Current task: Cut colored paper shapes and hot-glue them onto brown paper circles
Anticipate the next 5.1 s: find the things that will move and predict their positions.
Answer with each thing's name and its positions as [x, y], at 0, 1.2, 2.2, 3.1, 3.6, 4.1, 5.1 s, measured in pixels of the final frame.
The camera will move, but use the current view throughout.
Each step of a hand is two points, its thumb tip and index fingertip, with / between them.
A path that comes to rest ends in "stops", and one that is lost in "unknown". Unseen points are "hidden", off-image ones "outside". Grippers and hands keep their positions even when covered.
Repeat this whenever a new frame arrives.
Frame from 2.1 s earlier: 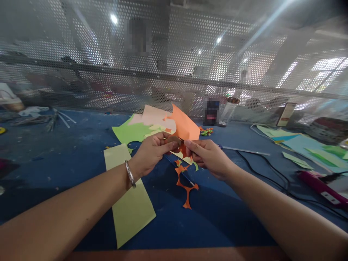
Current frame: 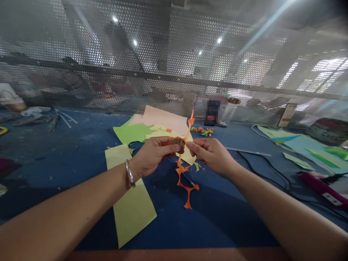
orange paper sheet: [186, 135] [196, 138] [184, 154] [183, 155] [183, 155] [182, 156] [182, 158]
right hand: [186, 144]/[196, 157] [187, 143]/[195, 158] [186, 145]/[195, 157] [186, 146]/[196, 159] [185, 147]/[195, 159] [184, 148]/[199, 159] [183, 149]/[186, 151]

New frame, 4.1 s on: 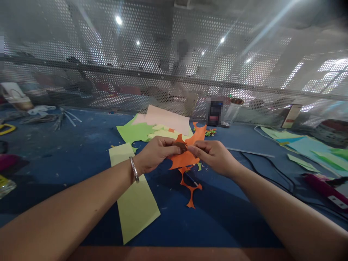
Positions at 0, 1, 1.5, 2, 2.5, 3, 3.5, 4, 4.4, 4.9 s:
small dark thread snips: [189, 146] [194, 142] [193, 139] [189, 141] stops
brown paper circle: [181, 146] [182, 147] [177, 141] [176, 138] [180, 140] [182, 143] stops
left hand: [185, 151]/[189, 149] [188, 152]/[189, 152] [183, 139]/[182, 141] [181, 137]/[178, 139] [186, 139]/[183, 142] [190, 144]/[189, 146] [188, 144]/[187, 146] [186, 146]/[186, 146] [185, 147]/[185, 148] [185, 146]/[184, 150]
right hand: [188, 147]/[202, 159] [187, 148]/[189, 150] [193, 138]/[192, 150] [189, 142]/[192, 156] [189, 141]/[193, 155] [190, 139]/[193, 155] [190, 141]/[195, 157] stops

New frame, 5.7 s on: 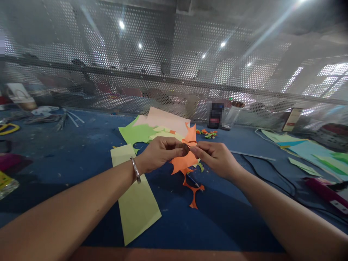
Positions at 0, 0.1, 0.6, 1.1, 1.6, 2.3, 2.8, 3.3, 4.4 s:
orange paper sheet: [186, 157] [186, 158] [185, 158] [184, 159] [179, 145] [177, 153] [176, 142] [161, 131] [159, 129]
small dark thread snips: [194, 144] [194, 144] [194, 144] [193, 145] [204, 139] [200, 143] [201, 143] [194, 156] [191, 153]
brown paper circle: [184, 149] [183, 149] [182, 150] [181, 151] [181, 164] [176, 160] stops
brown paper circle: hidden hidden hidden hidden hidden hidden [162, 158] [162, 158] [168, 165]
left hand: [188, 152]/[185, 155] [188, 152]/[178, 156] [186, 153]/[172, 156] [185, 155]/[177, 158] [187, 169]/[180, 168] [171, 155]/[163, 151] [170, 143]/[166, 147] [161, 135]/[158, 132] [173, 168]/[170, 159]
right hand: [190, 148]/[201, 160] [190, 149]/[202, 161] [190, 149]/[202, 162] [189, 149]/[199, 162] [198, 138]/[201, 149] [192, 144]/[200, 152] [193, 144]/[202, 151] [187, 157]/[199, 162] [186, 158]/[191, 161]

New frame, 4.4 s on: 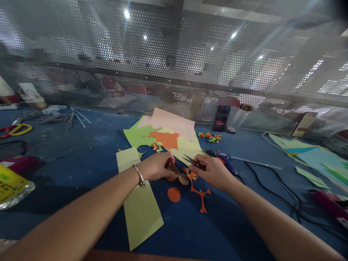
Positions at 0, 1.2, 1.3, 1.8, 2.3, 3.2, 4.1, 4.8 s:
small dark thread snips: [195, 163] [197, 159] [197, 159] [204, 153] [206, 147] [203, 150] [203, 150] [197, 161]
brown paper circle: [172, 173] [185, 165] [185, 163] [188, 155] [190, 152] [187, 156] [187, 157] [184, 156]
bright green paper sheet: [139, 136] [141, 123] [142, 105] [161, 119] [177, 134] [183, 134] stops
left hand: [177, 177]/[173, 168] [139, 133]/[136, 122] [145, 130]/[140, 110] [152, 127]/[135, 103] [180, 143]/[173, 125] [189, 150]/[190, 146] [188, 155]/[190, 152] [186, 152]/[188, 148]
right hand: [190, 167]/[195, 171] [191, 163]/[195, 167] [191, 163]/[195, 167] [195, 155]/[197, 160] [196, 151]/[201, 156] [194, 153]/[198, 159] [193, 153]/[197, 158] [187, 165]/[189, 151]

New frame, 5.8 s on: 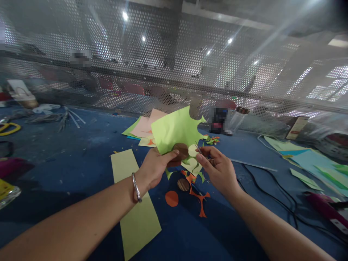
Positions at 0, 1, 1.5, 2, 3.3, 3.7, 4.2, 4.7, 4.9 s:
small dark thread snips: [203, 154] [201, 153] [201, 153] [200, 154] [198, 154] [200, 163] [201, 161] [200, 155] [200, 154]
brown paper circle: [180, 152] [190, 153] [190, 153] [188, 153] [183, 152] [174, 145] [180, 149] [189, 156] [189, 155]
bright green paper sheet: [178, 131] [182, 130] [187, 128] [193, 130] [197, 131] [188, 129] [193, 130] [197, 131] [198, 131]
left hand: [183, 151]/[184, 146] [190, 154]/[189, 148] [189, 153]/[188, 145] [188, 154]/[188, 149] [184, 150]/[182, 143] [175, 144]/[169, 137] [182, 146]/[175, 140] [191, 154]/[186, 146] [191, 154]/[187, 144]
right hand: [197, 155]/[197, 154] [201, 150]/[207, 165] [200, 152]/[204, 165] [200, 152]/[202, 167] [198, 153]/[199, 165] [197, 153]/[196, 169] [198, 152]/[197, 167] stops

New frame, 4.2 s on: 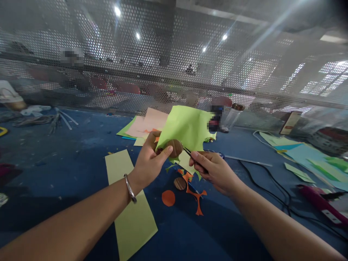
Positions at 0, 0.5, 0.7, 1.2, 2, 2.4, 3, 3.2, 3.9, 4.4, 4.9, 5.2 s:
brown paper circle: [174, 149] [183, 155] [183, 155] [184, 155] [184, 155] [182, 155] [171, 149] [173, 151] [182, 157] [179, 149] [177, 149] [182, 153]
bright green paper sheet: [186, 128] [190, 130] [191, 129] [190, 129] [191, 128] [199, 131] [184, 129] [189, 130] [189, 132] [192, 127] [192, 126] [198, 131]
left hand: [176, 146]/[169, 139] [185, 153]/[180, 145] [185, 153]/[181, 143] [185, 154]/[180, 149] [183, 154]/[178, 141] [182, 154]/[177, 140] [173, 146]/[167, 138] [176, 149]/[169, 139] [185, 154]/[181, 147] [182, 150]/[176, 152] [182, 149]/[180, 148] [187, 154]/[190, 154]
right hand: [192, 151]/[192, 166] [194, 150]/[194, 164] [194, 150]/[194, 165] [195, 149]/[194, 165] [195, 150]/[194, 166] [192, 152]/[194, 168] [191, 151]/[192, 167] [186, 158]/[192, 166] [187, 156]/[191, 163] [196, 149]/[191, 161] stops

